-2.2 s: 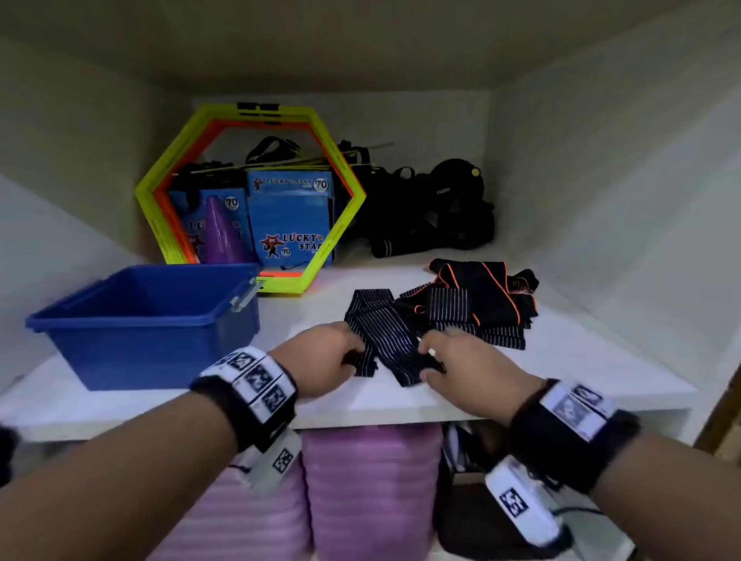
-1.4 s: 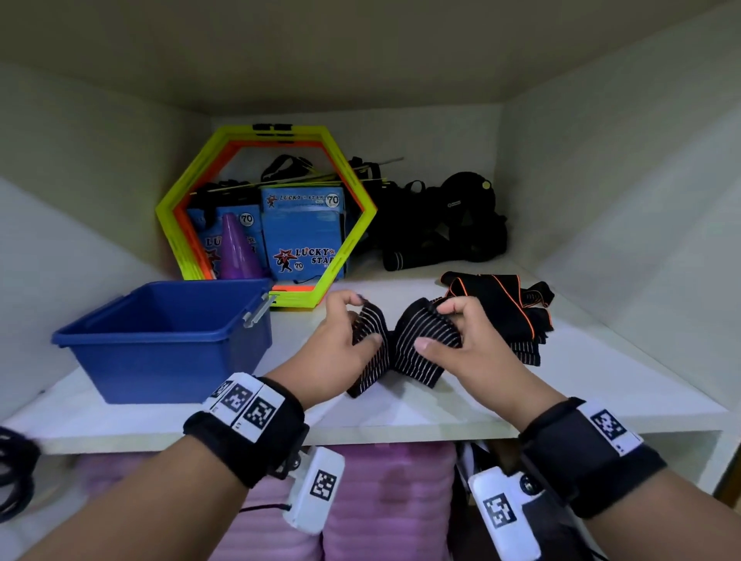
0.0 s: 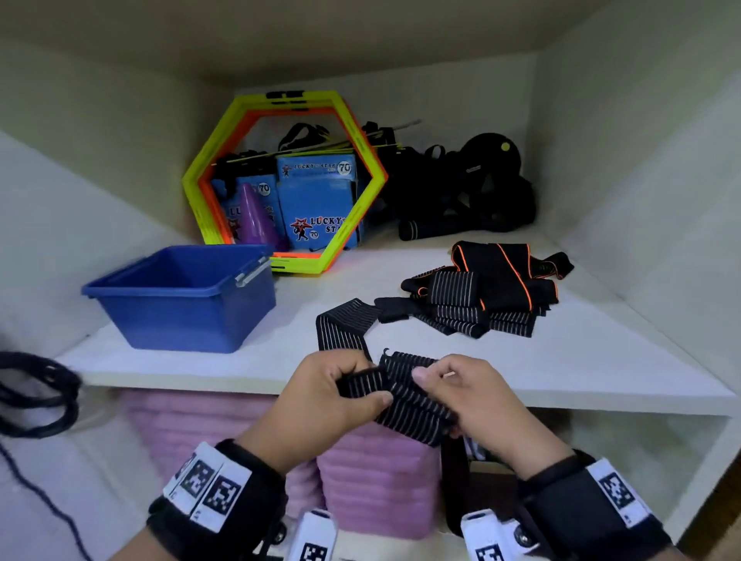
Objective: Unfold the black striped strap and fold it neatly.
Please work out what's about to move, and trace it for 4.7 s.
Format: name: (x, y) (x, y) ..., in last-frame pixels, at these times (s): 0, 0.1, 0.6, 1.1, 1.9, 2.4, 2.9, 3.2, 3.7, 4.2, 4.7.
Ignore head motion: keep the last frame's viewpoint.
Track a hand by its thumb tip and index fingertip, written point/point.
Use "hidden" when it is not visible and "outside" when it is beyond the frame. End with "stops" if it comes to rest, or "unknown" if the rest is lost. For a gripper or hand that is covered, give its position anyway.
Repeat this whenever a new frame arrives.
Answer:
black striped strap: (388, 385) (388, 388) (376, 393) (354, 391) (353, 472) (357, 461) (369, 477) (365, 457) (361, 552) (333, 417) (432, 351)
left hand: (391, 395)/(365, 398) (395, 404)/(369, 407) (380, 418)/(356, 430) (326, 379)/(324, 356) (327, 414)/(345, 428) (344, 414)/(368, 418) (352, 417)/(374, 420) (344, 409)/(363, 400) (357, 498)/(367, 459) (324, 279)/(337, 252) (428, 275)/(408, 281)
right hand: (413, 369)/(424, 383) (405, 394)/(421, 382) (406, 379)/(419, 360) (399, 389)/(396, 392) (366, 428)/(385, 423) (369, 422)/(392, 408) (380, 431)/(399, 416) (369, 460)/(386, 436) (385, 454)/(392, 442) (320, 521)/(323, 470) (421, 385)/(420, 336)

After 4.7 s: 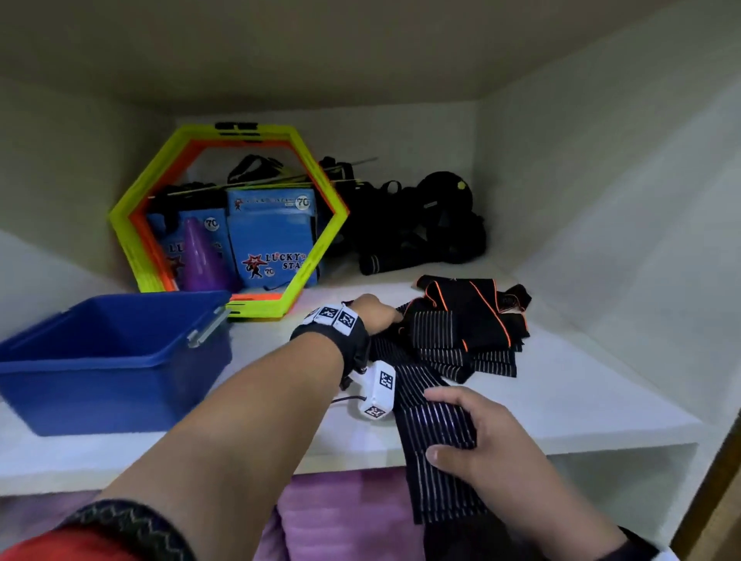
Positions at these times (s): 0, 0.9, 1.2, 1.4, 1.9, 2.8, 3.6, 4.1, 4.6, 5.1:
black striped strap: (423, 405) (374, 366) (382, 362) (384, 360) (378, 368) (373, 372) (373, 368) (372, 363) (375, 372) (375, 372)
left hand: (405, 318)/(383, 324) (346, 282)/(354, 277) (346, 293)/(352, 282) (357, 306)/(365, 304) (383, 450)/(374, 412) (353, 411)/(345, 399) (361, 431)/(360, 405) (348, 383)/(344, 376) (349, 389)/(343, 418) (369, 403)/(361, 406)
right hand: (426, 455)/(420, 396) (404, 394)/(397, 377) (415, 398)/(409, 374) (412, 406)/(409, 378) (401, 436)/(399, 390) (398, 395)/(432, 435) (385, 427)/(386, 402) (396, 395)/(427, 423) (398, 407)/(408, 406) (384, 423)/(390, 388)

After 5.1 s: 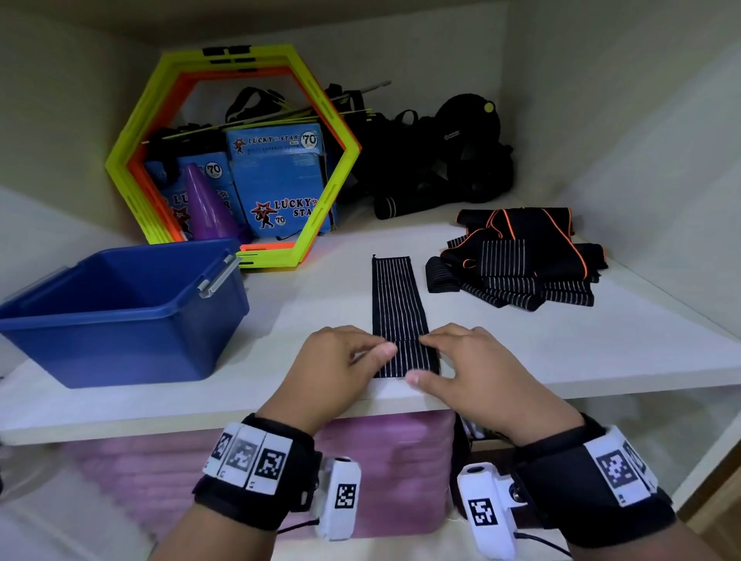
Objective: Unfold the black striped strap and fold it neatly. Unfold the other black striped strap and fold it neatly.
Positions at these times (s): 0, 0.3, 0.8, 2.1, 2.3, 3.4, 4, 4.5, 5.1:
black striped strap: (399, 317) (400, 313) (412, 326) (409, 332) (408, 332) (403, 348) (325, 357) (292, 355) hidden
left hand: (394, 349)/(386, 353) (384, 373)/(379, 326) (393, 343)/(384, 332) (393, 332)/(374, 344) (393, 335)/(394, 323) (389, 339)/(360, 375) (302, 365)/(304, 352) (295, 330)/(289, 321) (505, 273)/(506, 252)
right hand: (411, 369)/(415, 334) (419, 354)/(417, 327) (439, 337)/(440, 324) (426, 332)/(461, 358) (425, 332)/(429, 319) (420, 333)/(457, 360) (353, 363)/(360, 341) (371, 350)/(378, 333) (566, 316)/(585, 316)

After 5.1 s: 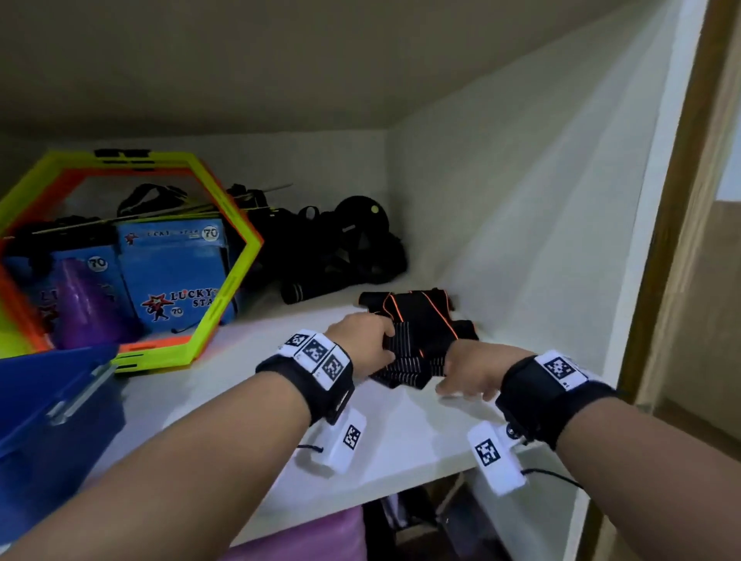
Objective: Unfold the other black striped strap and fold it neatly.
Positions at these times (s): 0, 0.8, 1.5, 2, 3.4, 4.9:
black striped strap: (399, 347) (402, 327) (365, 356) (379, 366) (323, 441) (342, 366)
left hand: (391, 355)/(392, 335) (382, 271)/(388, 269) (384, 278)/(381, 278) (348, 263)/(338, 281) (250, 314)/(265, 287) (299, 277)/(310, 247)
right hand: (443, 390)/(457, 388) (464, 357)/(468, 357) (431, 395)/(445, 377) (437, 274)/(428, 273) (336, 312)/(348, 310) (370, 253)/(360, 225)

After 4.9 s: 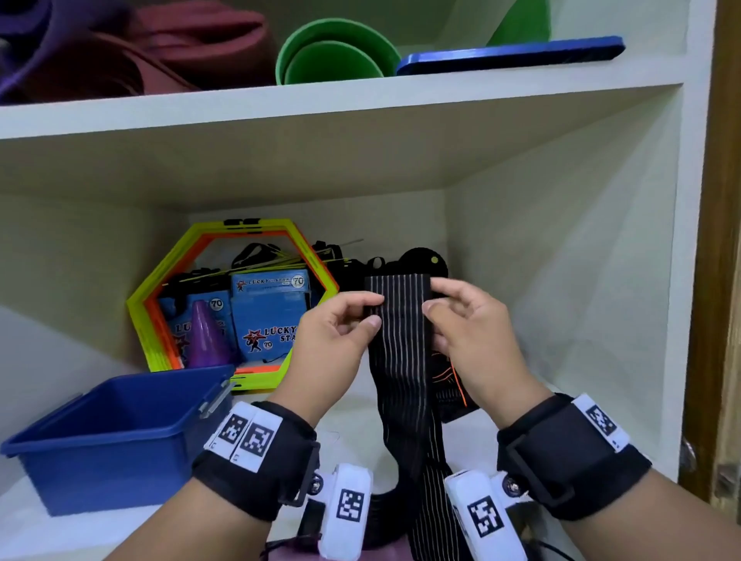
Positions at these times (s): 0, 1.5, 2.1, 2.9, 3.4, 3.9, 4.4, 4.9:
black striped strap: (405, 387) (359, 314) (375, 437) (375, 443) (376, 440) (375, 437) (370, 442) (366, 444)
left hand: (375, 320)/(384, 299) (338, 287)/(341, 278) (365, 517)/(370, 504) (363, 488)/(364, 494) (370, 518)/(365, 485) (364, 472)/(352, 466) (363, 476)/(364, 471) (342, 494)/(354, 468)
right hand: (427, 304)/(419, 283) (375, 285)/(374, 276) (422, 512)/(414, 502) (410, 480)/(397, 472) (408, 508)/(400, 471) (411, 464)/(414, 444) (406, 465)/(394, 458) (399, 507)/(389, 458)

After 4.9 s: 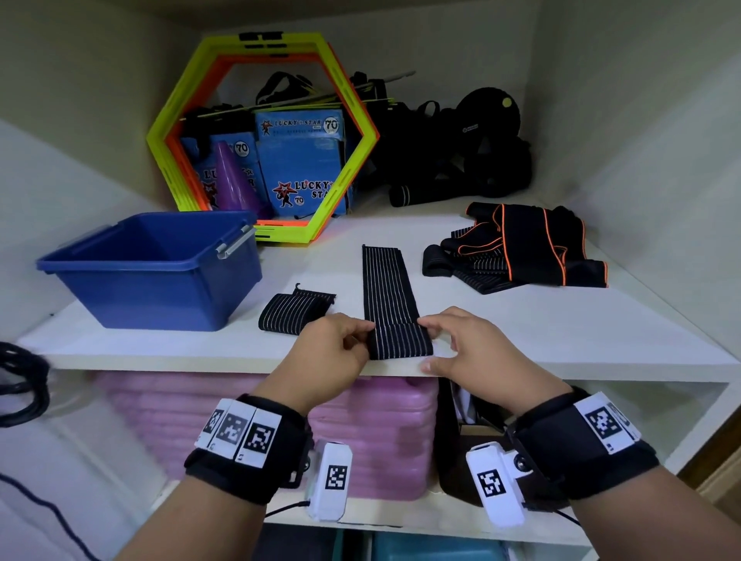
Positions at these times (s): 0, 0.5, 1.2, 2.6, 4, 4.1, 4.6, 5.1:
black striped strap: (294, 311) (294, 311) (294, 311) (294, 311) (322, 301) (319, 303) (304, 317) hidden
black striped strap: (391, 303) (392, 300) (389, 305) (391, 309) (385, 321) (378, 319) (337, 317) hidden
left hand: (362, 345)/(376, 324) (370, 328)/(366, 351) (373, 328)/(374, 313) (353, 334)/(374, 315) (326, 309)/(332, 294) (310, 309)/(319, 287) (284, 295)/(295, 298) (429, 256)/(423, 246)
right hand: (419, 365)/(415, 320) (418, 322)/(434, 347) (410, 322)/(411, 316) (408, 317)/(413, 310) (410, 317)/(417, 311) (402, 315)/(409, 311) (361, 305)/(373, 304) (520, 284)/(544, 295)

